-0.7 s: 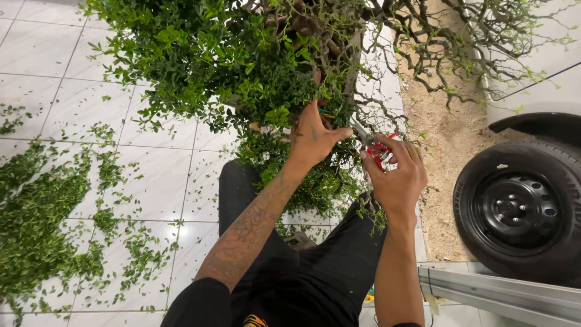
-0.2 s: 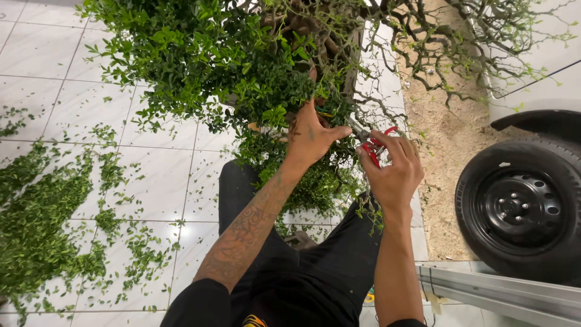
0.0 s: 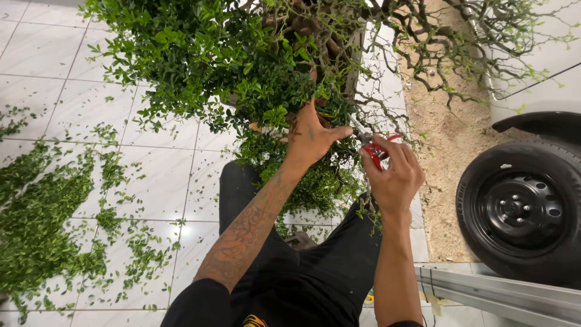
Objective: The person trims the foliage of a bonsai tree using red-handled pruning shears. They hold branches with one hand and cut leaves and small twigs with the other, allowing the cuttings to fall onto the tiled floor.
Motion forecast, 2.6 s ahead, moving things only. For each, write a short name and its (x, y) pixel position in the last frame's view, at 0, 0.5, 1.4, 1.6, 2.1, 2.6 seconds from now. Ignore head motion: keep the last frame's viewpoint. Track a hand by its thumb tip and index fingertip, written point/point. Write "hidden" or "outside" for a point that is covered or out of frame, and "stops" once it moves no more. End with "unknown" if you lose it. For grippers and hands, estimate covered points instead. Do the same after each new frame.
red-handled pruning shears: (370, 144) (372, 142) (379, 148) (379, 158) (354, 166) (346, 173)
left hand: (354, 124)/(313, 87) (358, 132)/(315, 93) (342, 121)/(324, 110) (329, 103)/(326, 118) (339, 121)/(328, 108) (332, 106)/(319, 107)
right hand: (363, 149)/(374, 138) (363, 146)/(376, 136) (370, 156)/(382, 145) (368, 168)/(381, 157) (345, 173)/(359, 159) (359, 168)/(333, 165)

